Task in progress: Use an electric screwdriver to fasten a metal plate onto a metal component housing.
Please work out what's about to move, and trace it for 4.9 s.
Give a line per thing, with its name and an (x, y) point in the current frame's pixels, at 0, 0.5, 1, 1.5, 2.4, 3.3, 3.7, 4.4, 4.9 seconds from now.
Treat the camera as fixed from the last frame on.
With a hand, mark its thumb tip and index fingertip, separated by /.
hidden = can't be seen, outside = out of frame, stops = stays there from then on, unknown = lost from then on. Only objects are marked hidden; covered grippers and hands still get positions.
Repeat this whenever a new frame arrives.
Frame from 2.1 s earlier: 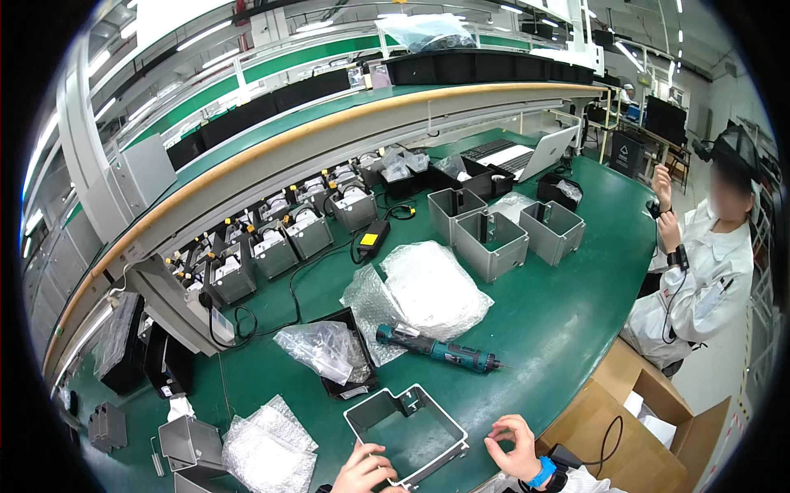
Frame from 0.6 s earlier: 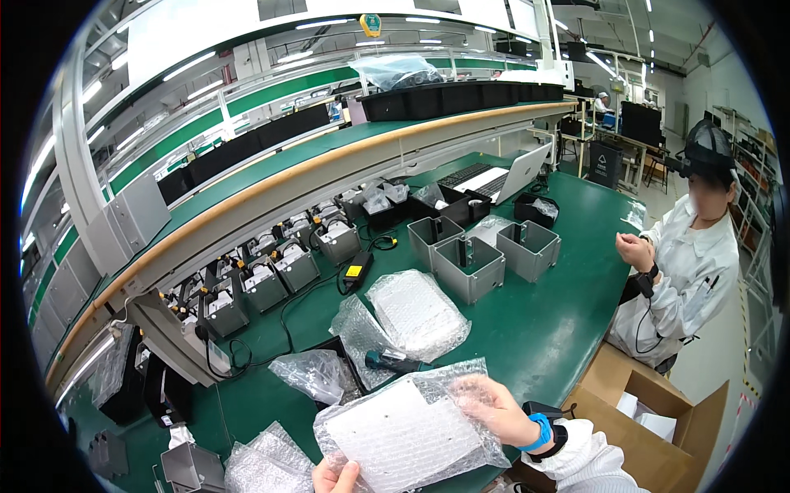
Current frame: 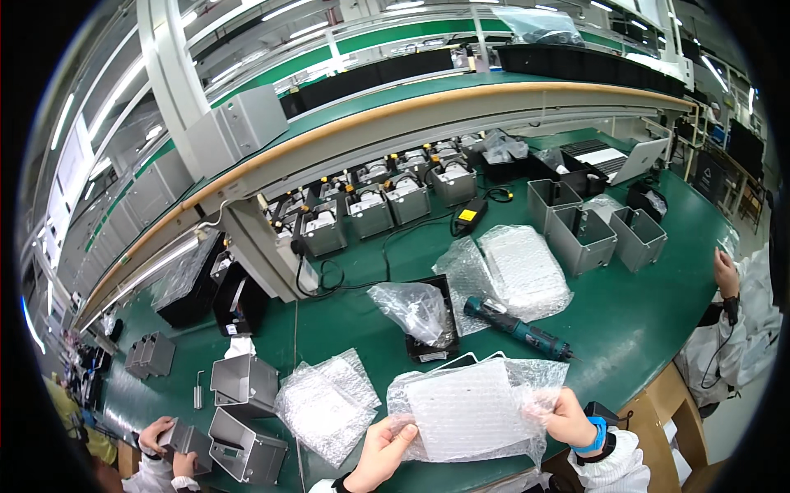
white metal plate: (467, 410) (451, 415) (462, 436) (509, 384) (464, 423) (483, 402) (476, 401) (472, 411) (473, 415)
bubble wrap sleeve: (475, 410) (428, 421) (442, 439) (354, 412) (318, 406) stops
left hand: (411, 427)/(415, 421) (363, 420)/(362, 415) (335, 439)/(357, 399) (315, 415)/(315, 408) (432, 449)/(442, 425) (453, 447)/(458, 417) (460, 456)/(451, 415) (456, 463)/(449, 425) (456, 479)/(450, 449)
right hand: (528, 411)/(519, 406) (504, 412)/(494, 408) (515, 422)/(521, 425) (569, 377)/(563, 387) (527, 445)/(506, 416) (521, 387)/(512, 363) (512, 393)/(511, 357) (541, 418)/(526, 351) (537, 451)/(506, 371)

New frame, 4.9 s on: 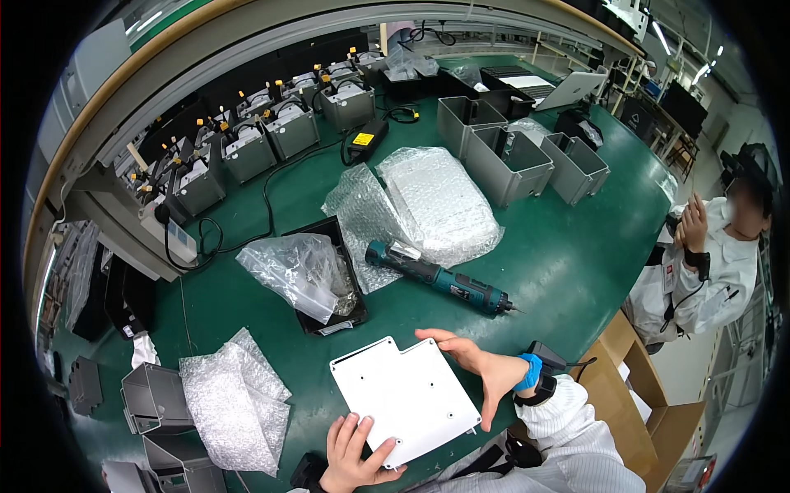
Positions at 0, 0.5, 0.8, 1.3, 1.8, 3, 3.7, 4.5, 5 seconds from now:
white metal plate: (404, 398) (400, 396) (401, 395) (404, 397) (403, 395) (403, 394) (406, 396) (422, 379) (422, 379)

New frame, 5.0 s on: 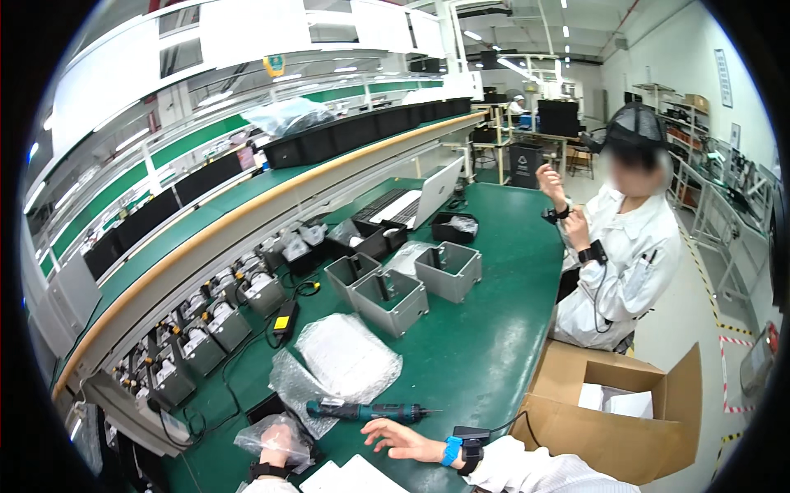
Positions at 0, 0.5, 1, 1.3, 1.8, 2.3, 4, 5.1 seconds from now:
teal electric screwdriver: (367, 410) (367, 410) (367, 410) (367, 410) (367, 410) (367, 410) (331, 352) (293, 394)
left hand: (290, 436)/(286, 436) (279, 431)/(270, 423) (266, 447)/(257, 427) (224, 450)/(231, 454) (246, 446)/(248, 446) (245, 427)/(251, 426) (307, 459)/(310, 457) (337, 474)/(327, 466)
right hand: (388, 454)/(366, 430) (378, 456)/(361, 434) (378, 456)/(361, 438) (375, 459)/(358, 444) (378, 456)/(360, 442) (376, 455)/(357, 442) (338, 416)/(330, 386) (287, 453)/(293, 434)

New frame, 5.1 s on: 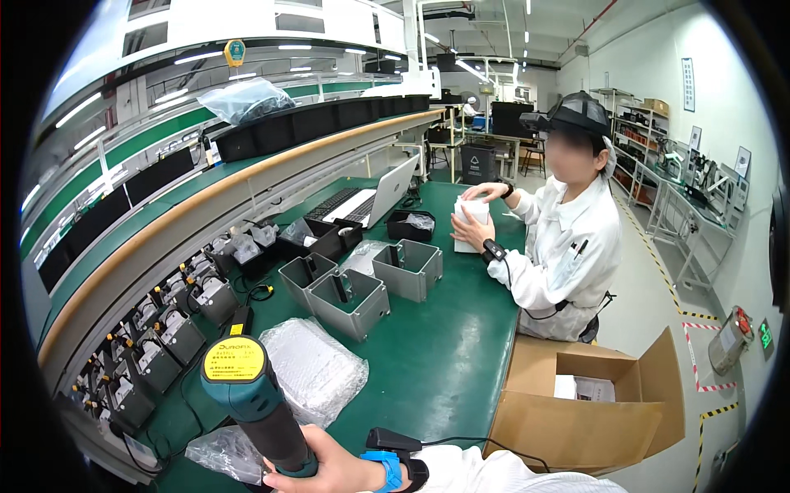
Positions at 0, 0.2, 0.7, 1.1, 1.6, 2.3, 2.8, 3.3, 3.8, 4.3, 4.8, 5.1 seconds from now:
teal electric screwdriver: (262, 413) (251, 414) (229, 406) (227, 413) (233, 412) (292, 396) (277, 401) (290, 399) (336, 368) (365, 342) (359, 363) (355, 363)
left hand: outside/(307, 486) outside/(315, 486) (341, 489)/(332, 492) (344, 492)/(337, 487) outside/(337, 490) outside/(358, 489) outside/(345, 491) outside/(350, 491) outside/(348, 491) outside outside outside
right hand: (266, 481)/(268, 458) (271, 484)/(252, 445) (266, 466)/(252, 430) (269, 468)/(250, 436) (275, 472)/(257, 441) (308, 473)/(296, 446) (295, 474)/(281, 450) (303, 477)/(289, 454) (312, 463)/(305, 433) (326, 428)/(330, 396) (343, 404)/(347, 373) (343, 403)/(346, 374)

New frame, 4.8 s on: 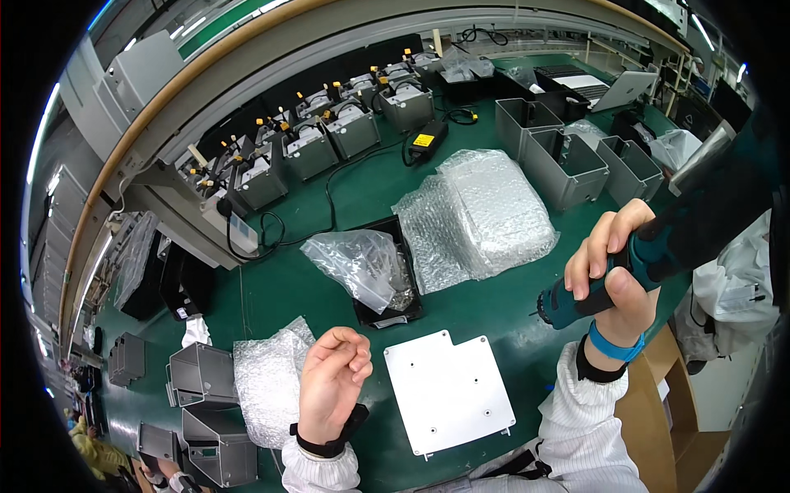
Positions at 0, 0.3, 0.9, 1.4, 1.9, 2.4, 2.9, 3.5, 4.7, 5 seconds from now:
white metal plate: (448, 391) (448, 391) (447, 393) (467, 387) (467, 389) (471, 385) (466, 387) (462, 388) (449, 389) (449, 389)
teal electric screwdriver: (679, 234) (678, 232) (684, 220) (683, 211) (697, 209) (703, 205) (699, 205) (685, 194) (698, 211) (695, 210)
left hand: (355, 348)/(354, 340) (363, 347)/(374, 353) (404, 411)/(391, 424) (421, 437)/(389, 356) (479, 450)/(454, 345) (476, 444)/(459, 336) (464, 445)/(455, 342) (474, 446)/(449, 342) (415, 350)/(418, 346) (319, 351)/(326, 359)
right hand: (605, 273)/(618, 238) (606, 271)/(620, 238) (586, 277)/(606, 243) (575, 280)/(598, 242) (595, 277)/(617, 243) (621, 250)/(637, 224) (618, 259)/(632, 231) (604, 261)/(621, 230) (609, 265)/(622, 233) (611, 265)/(624, 233)

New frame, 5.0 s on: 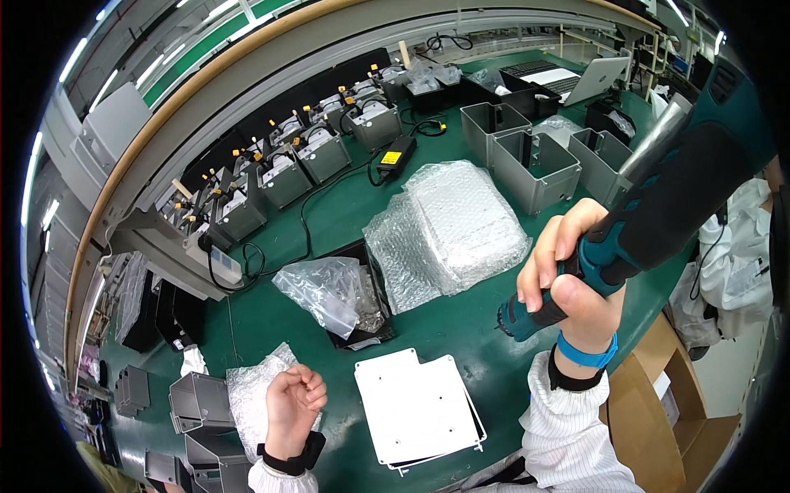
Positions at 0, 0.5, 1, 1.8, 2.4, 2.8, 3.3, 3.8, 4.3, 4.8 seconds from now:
teal electric screwdriver: (654, 210) (616, 250) (604, 260) (606, 254) (606, 256) (604, 253) (624, 237) (622, 243) (621, 241) (619, 291)
left hand: (297, 374)/(303, 380) (375, 383)/(370, 358) (377, 387)/(369, 361) (380, 389)/(370, 359) unknown
right hand: (550, 284)/(568, 246) (548, 305)/(563, 253) (555, 305)/(566, 251) (545, 308)/(562, 253) (544, 311)/(560, 255) (545, 308)/(560, 253) (525, 309)/(546, 260) (523, 309)/(547, 262) (523, 307)/(544, 258) (506, 378)/(526, 347)

